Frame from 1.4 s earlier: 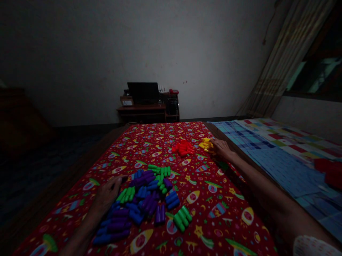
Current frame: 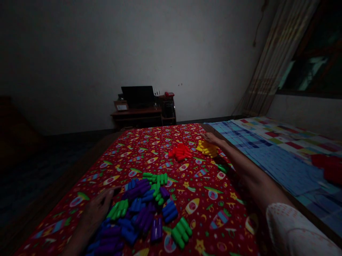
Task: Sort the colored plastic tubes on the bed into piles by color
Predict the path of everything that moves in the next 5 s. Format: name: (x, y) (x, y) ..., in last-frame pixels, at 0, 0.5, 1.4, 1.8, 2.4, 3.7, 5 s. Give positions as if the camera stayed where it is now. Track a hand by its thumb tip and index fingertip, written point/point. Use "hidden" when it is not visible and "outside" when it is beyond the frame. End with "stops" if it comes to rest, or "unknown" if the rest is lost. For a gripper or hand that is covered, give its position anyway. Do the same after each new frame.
green tube block: (162, 179) (162, 179) (162, 177) (191, 170) (172, 199) (221, 165) (220, 168)
left hand: (114, 191)/(120, 190) (114, 191)/(121, 190) (116, 190)/(123, 188) (117, 190)/(124, 189) (168, 205)/(165, 185) (188, 247)/(197, 229) (162, 200)/(164, 191)

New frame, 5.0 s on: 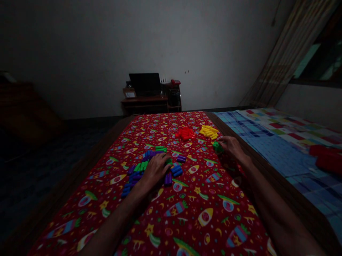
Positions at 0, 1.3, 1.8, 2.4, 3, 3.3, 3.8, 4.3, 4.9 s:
green tube block: (169, 161) (172, 152) (203, 149) (226, 145) hidden hidden hidden hidden hidden
long green tube block: (161, 149) hidden (163, 150) (166, 147) (200, 143) (224, 141) hidden hidden hidden
green tube block: hidden hidden hidden hidden (151, 160) (151, 160) (157, 150) (210, 138) hidden
left hand: (170, 164)/(172, 159) (171, 153)/(170, 148) (165, 152)/(167, 147) (166, 150)/(166, 146) (178, 157)/(178, 152) (148, 160)/(147, 157) (161, 155)/(160, 150) (167, 152)/(166, 151) (138, 168)/(141, 165)
right hand: (218, 143)/(216, 143) (191, 156)/(187, 150) (204, 149)/(205, 150) (230, 149)/(229, 149) (204, 149)/(203, 150) (225, 143)/(229, 144) (201, 147)/(199, 147) (209, 141)/(207, 139) (221, 135)/(218, 136)

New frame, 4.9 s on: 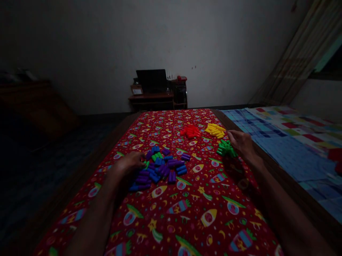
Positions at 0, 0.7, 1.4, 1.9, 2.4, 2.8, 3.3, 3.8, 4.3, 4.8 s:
green three-tube block: (146, 164) (179, 158) (233, 144) hidden hidden hidden hidden hidden hidden hidden
green tube block: (157, 156) (158, 156) (159, 157) (157, 148) (190, 155) (219, 141) (209, 143) hidden hidden hidden
left hand: (143, 164)/(145, 161) (175, 154)/(175, 154) (157, 157)/(161, 153) (157, 149)/(156, 145) (187, 160)/(187, 156) (180, 156)/(184, 156) (187, 156)/(191, 156) (214, 139)/(215, 137) (219, 143)/(221, 140) (227, 146)/(224, 139)
right hand: (228, 134)/(224, 134) (187, 162)/(183, 160) (235, 139)/(232, 140) (228, 138)/(226, 146) (191, 158)/(187, 154) (222, 143)/(220, 141) (221, 137)/(222, 137) (224, 140)/(222, 138) (229, 138)/(224, 140) (230, 136)/(224, 142)

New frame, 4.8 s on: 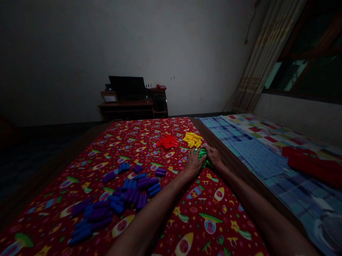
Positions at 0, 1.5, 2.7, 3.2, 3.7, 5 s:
purple tube block: hidden (136, 175) (140, 171) (177, 156) hidden (182, 157)
left hand: (205, 156)/(202, 149) (124, 187)/(120, 170) (140, 180)/(140, 178) (140, 182)/(140, 177) (138, 193)/(139, 183) (126, 185)/(130, 176)
right hand: (206, 146)/(202, 152) (140, 183)/(138, 172) (139, 173)/(143, 173) (172, 156)/(176, 163) (170, 162)/(173, 166) (148, 182)/(141, 182)

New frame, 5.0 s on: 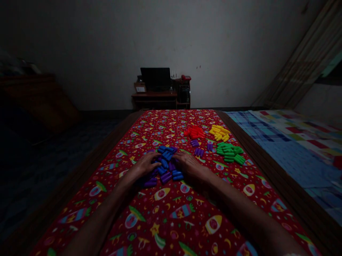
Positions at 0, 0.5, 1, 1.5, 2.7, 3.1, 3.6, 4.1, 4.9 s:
purple tube block: (155, 161) (157, 157) (191, 151) (197, 149) hidden hidden hidden hidden hidden
small purple tube block: hidden hidden (150, 154) (150, 154) (151, 151) (177, 152) (202, 147) hidden hidden
purple tube block: (172, 166) (172, 166) (172, 166) (172, 166) (172, 166) (172, 166) (173, 166) (177, 153) hidden
left hand: (160, 163)/(162, 156) (159, 158)/(158, 155) (189, 153)/(189, 148) (200, 154)/(200, 144) (154, 157)/(154, 152) (178, 160)/(179, 147) (169, 165)/(173, 159) (179, 159)/(181, 149) (164, 165)/(165, 166)
right hand: (178, 164)/(172, 162) (205, 142)/(202, 142) (203, 145)/(197, 143) (202, 140)/(196, 139) (184, 156)/(183, 161) (180, 158)/(177, 156) (201, 145)/(205, 152) (184, 152)/(181, 154) (179, 165)/(175, 165)

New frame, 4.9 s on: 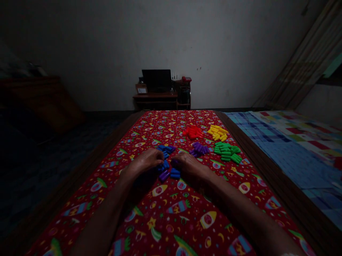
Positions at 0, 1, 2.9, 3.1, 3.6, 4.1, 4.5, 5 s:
purple tube block: (164, 175) (174, 150) hidden hidden hidden hidden hidden hidden
purple tube block: hidden hidden hidden (151, 171) (155, 168) (173, 153) (193, 145) hidden
long purple tube block: (148, 180) (148, 180) (148, 180) (148, 180) (148, 180) (150, 180) (156, 170) hidden
left hand: (162, 163)/(163, 164) (179, 148)/(177, 150) (169, 152)/(170, 146) (162, 147)/(164, 142) (155, 173)/(157, 167) (159, 173)/(161, 165) (157, 174)/(158, 171) (158, 158)/(158, 154)
right hand: (176, 164)/(173, 164) (182, 150)/(179, 149) unknown

